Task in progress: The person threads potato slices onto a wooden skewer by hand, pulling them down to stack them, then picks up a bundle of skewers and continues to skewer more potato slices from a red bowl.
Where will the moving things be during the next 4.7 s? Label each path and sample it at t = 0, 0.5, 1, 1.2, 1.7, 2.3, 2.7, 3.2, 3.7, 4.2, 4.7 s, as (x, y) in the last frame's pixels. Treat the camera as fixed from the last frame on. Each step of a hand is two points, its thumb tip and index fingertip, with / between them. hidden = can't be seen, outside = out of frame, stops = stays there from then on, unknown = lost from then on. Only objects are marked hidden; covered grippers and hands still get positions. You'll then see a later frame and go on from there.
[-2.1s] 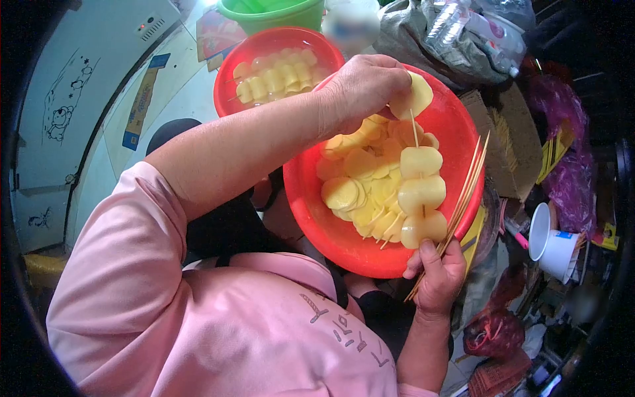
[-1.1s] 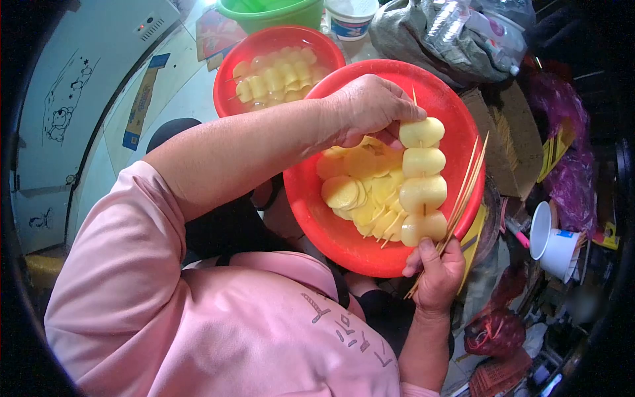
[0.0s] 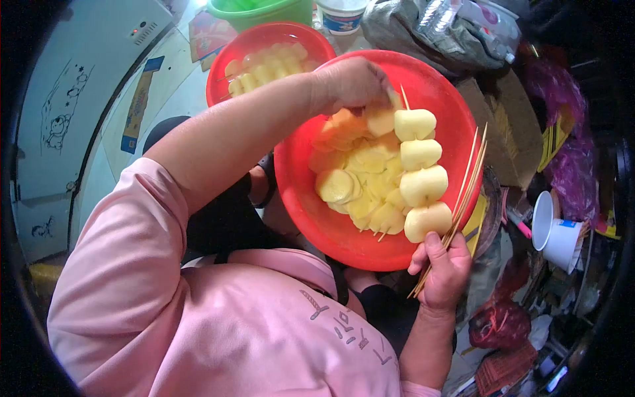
wooden skewer with potato slices: (423, 173) (435, 165) (433, 171) (432, 171) (422, 169) (421, 173) (427, 172) (430, 171) (429, 172) (426, 172) (421, 174)
potato slice: (415, 124) (430, 115) (427, 123) (425, 122) (413, 122) (410, 125) (417, 123) (422, 123) (420, 125) (417, 125) (411, 126)
potato slice: (383, 113) (384, 85) (383, 98) (381, 98) (381, 98) (381, 98) (381, 98) (381, 98) (381, 98) (381, 98) hidden
left hand: (387, 108)/(389, 107) (385, 73)/(384, 70) (358, 113)/(359, 110) (340, 143)/(340, 136) (335, 186)/(347, 171) (352, 182)/(363, 165) (351, 185)/(357, 171) (360, 179)/(363, 169) (376, 146)/(380, 134) (363, 179)/(362, 171) (391, 78)/(395, 75)

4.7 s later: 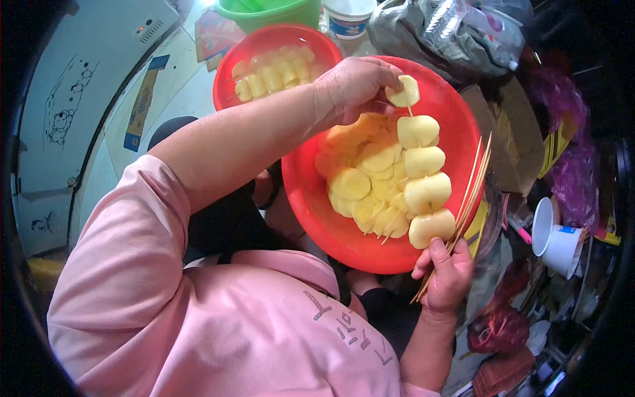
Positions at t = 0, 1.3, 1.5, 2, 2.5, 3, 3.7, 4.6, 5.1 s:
wooden skewer with potato slices: (427, 179) (422, 178) (421, 177) (423, 178) (446, 188) (437, 188) hidden hidden hidden
bundle of bare wooden skewers: (463, 214) (460, 210) (460, 210) (458, 211) (454, 236) (429, 254) (473, 252) (488, 228) (450, 188)
bunch of finished potato skewers: (395, 203) (395, 203) (395, 203) (395, 203) (395, 203) (426, 215) (434, 214) outside (280, 60)
potato slice: (418, 132) (417, 130) (418, 131) (419, 132) (448, 161) hidden hidden hidden hidden
potato slice: (403, 91) (408, 93) (411, 103) (413, 108) (447, 146) hidden hidden hidden hidden
left hand: (400, 84)/(403, 82) (404, 80)/(404, 81) (408, 90)/(409, 96) (412, 96)/(413, 105) (410, 164)/(401, 156) (438, 201)/(408, 189) (421, 222)/(404, 191) (329, 37)/(332, 7) (258, 80)/(269, 58)
right hand: (438, 238)/(433, 233) (429, 239)/(427, 234) (430, 239)/(427, 235) (430, 238)/(427, 232) (445, 237)/(438, 236) (418, 259)/(414, 244) (448, 277)/(450, 251) (451, 261)/(451, 232) (425, 219)/(421, 202)

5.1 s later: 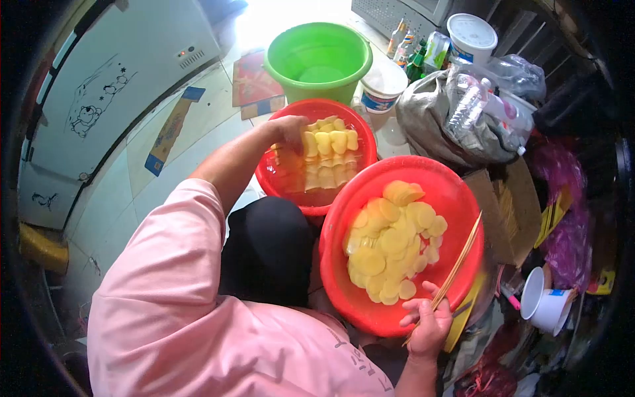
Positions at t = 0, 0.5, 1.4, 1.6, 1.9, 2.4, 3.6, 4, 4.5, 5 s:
bundle of bare wooden skewers: (450, 276) (445, 258) (449, 269) (449, 284) (447, 302) (431, 304) (443, 294) stops
bunch of finished potato skewers: (322, 141) (320, 144) (325, 148) (327, 168) stops
single wooden skewer: hidden hidden hidden hidden (444, 295) (422, 302) (426, 291) (426, 293) (424, 290) (432, 265)
potato slice: hidden hidden hidden hidden hidden hidden (429, 226) (435, 243) (428, 241) (437, 239)
left hand: (298, 153)/(310, 131) (326, 161)/(332, 136) (320, 166)/(334, 143) (363, 162)/(372, 146) (377, 266)/(379, 249) (394, 245)/(395, 239) (433, 219)/(436, 215) (436, 238)/(439, 236) (434, 229)/(432, 226) (445, 226)/(444, 227)
right hand: (428, 298)/(427, 285) (419, 289)/(417, 276) (429, 299)/(427, 282) (435, 305)/(432, 289) (436, 318)/(432, 303) (421, 321)/(417, 308) (425, 316)/(423, 309) (423, 316)/(424, 311) (422, 315)/(421, 310) (427, 309)/(424, 305)

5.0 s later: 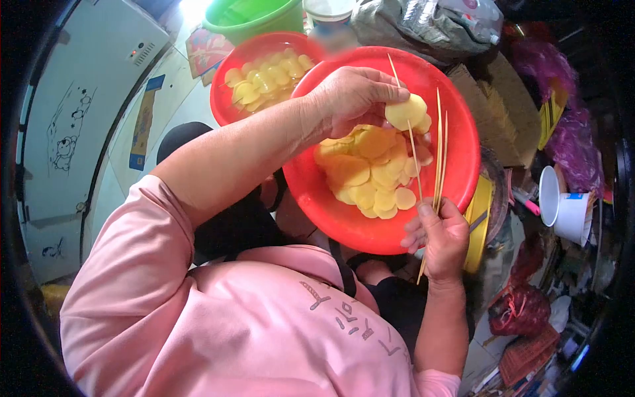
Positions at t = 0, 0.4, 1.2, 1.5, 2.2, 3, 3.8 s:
potato slice: (406, 111) (420, 190) (420, 204) (421, 205) (426, 205) (418, 200) (424, 202)
potato slice: hidden hidden (375, 75) (371, 65) (386, 82) (413, 175) (418, 174)
left hand: (408, 92)/(410, 97) (417, 164)/(413, 167) (371, 64)/(376, 60) (364, 54)/(370, 48) (384, 68)/(386, 68) (414, 159)/(410, 163) (357, 153)/(358, 148)

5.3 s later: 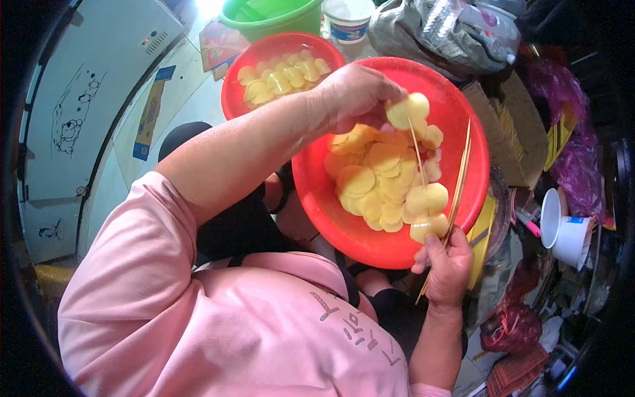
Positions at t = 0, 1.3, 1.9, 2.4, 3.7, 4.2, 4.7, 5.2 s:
bundle of bare wooden skewers: (455, 205) (457, 214) (459, 208) (463, 212) (475, 211) (516, 219) (515, 216) (488, 210)
single wooden skewer: (423, 179) (437, 183) (434, 182) (440, 188) (446, 166) (498, 171) (495, 172) (457, 172)
potato slice: (430, 227) (437, 222) (439, 227) (443, 232) (452, 217) (492, 222) (491, 223) (462, 228)
potato slice: (427, 199) (437, 196) (436, 198) (441, 205) (450, 189) (498, 194) (494, 194) (461, 198)
potato slice: (408, 111) (436, 170) (433, 171) (439, 179) (446, 162) (499, 166) (495, 165) (457, 169)
potato slice: hidden hidden (386, 82) (397, 92) (439, 135) (498, 137) (494, 136) (451, 140)
left hand: (404, 91)/(407, 98) (378, 163)/(378, 155) (380, 69)/(387, 65) (396, 74)/(399, 76) (404, 108)/(398, 111) (421, 127)/(416, 118) (415, 127)/(414, 121) (430, 77)/(430, 74)
right hand: (432, 232)/(429, 229) (440, 233)/(435, 226) (440, 234)/(436, 230) (446, 240)/(442, 237) (455, 225)/(451, 220) (497, 230)/(491, 223) (494, 231)/(489, 225) (465, 235)/(461, 229)

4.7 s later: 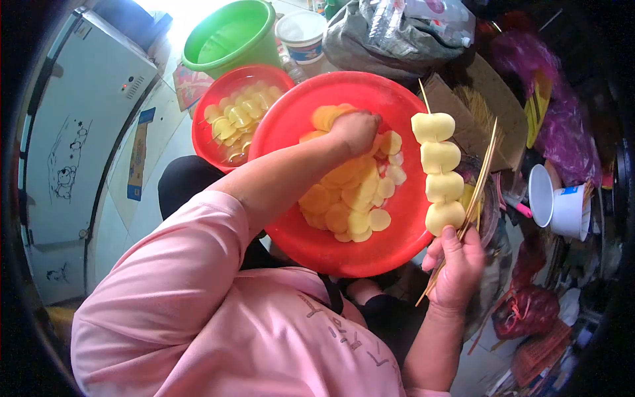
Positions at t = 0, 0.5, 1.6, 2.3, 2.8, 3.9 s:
bundle of bare wooden skewers: (473, 206) (440, 206) (439, 206) (445, 209) (457, 215) (434, 218)
single wooden skewer: (442, 164) (399, 173) (393, 176) (404, 172) (425, 175) (388, 180)
potato slice: (446, 218) (414, 228) (410, 230) (419, 224) (431, 224) (406, 237)
potato slice: (444, 188) (407, 199) (402, 202) (412, 196) (429, 194) (398, 208)
potato slice: (440, 157) (398, 170) (392, 174) (402, 169) (423, 166) (388, 180)
potato slice: (434, 127) (387, 142) (379, 147) (392, 143) (414, 138) (374, 152)
potato slice: hidden (362, 94) (362, 107) (383, 121) (407, 117) (364, 129)
potato slice: (378, 219) (378, 219) (378, 219) (378, 219) hidden (349, 97)
left hand: (368, 135)/(368, 129) (358, 84)/(361, 81) (354, 91)/(361, 91) (371, 105)/(376, 113) (383, 229)/(378, 222) (341, 94)/(345, 88)
right hand: (450, 226)/(445, 220) (417, 236)/(414, 229) (414, 238)/(413, 234) (424, 230)/(420, 227) (435, 232)/(432, 227) (412, 243)/(409, 238)

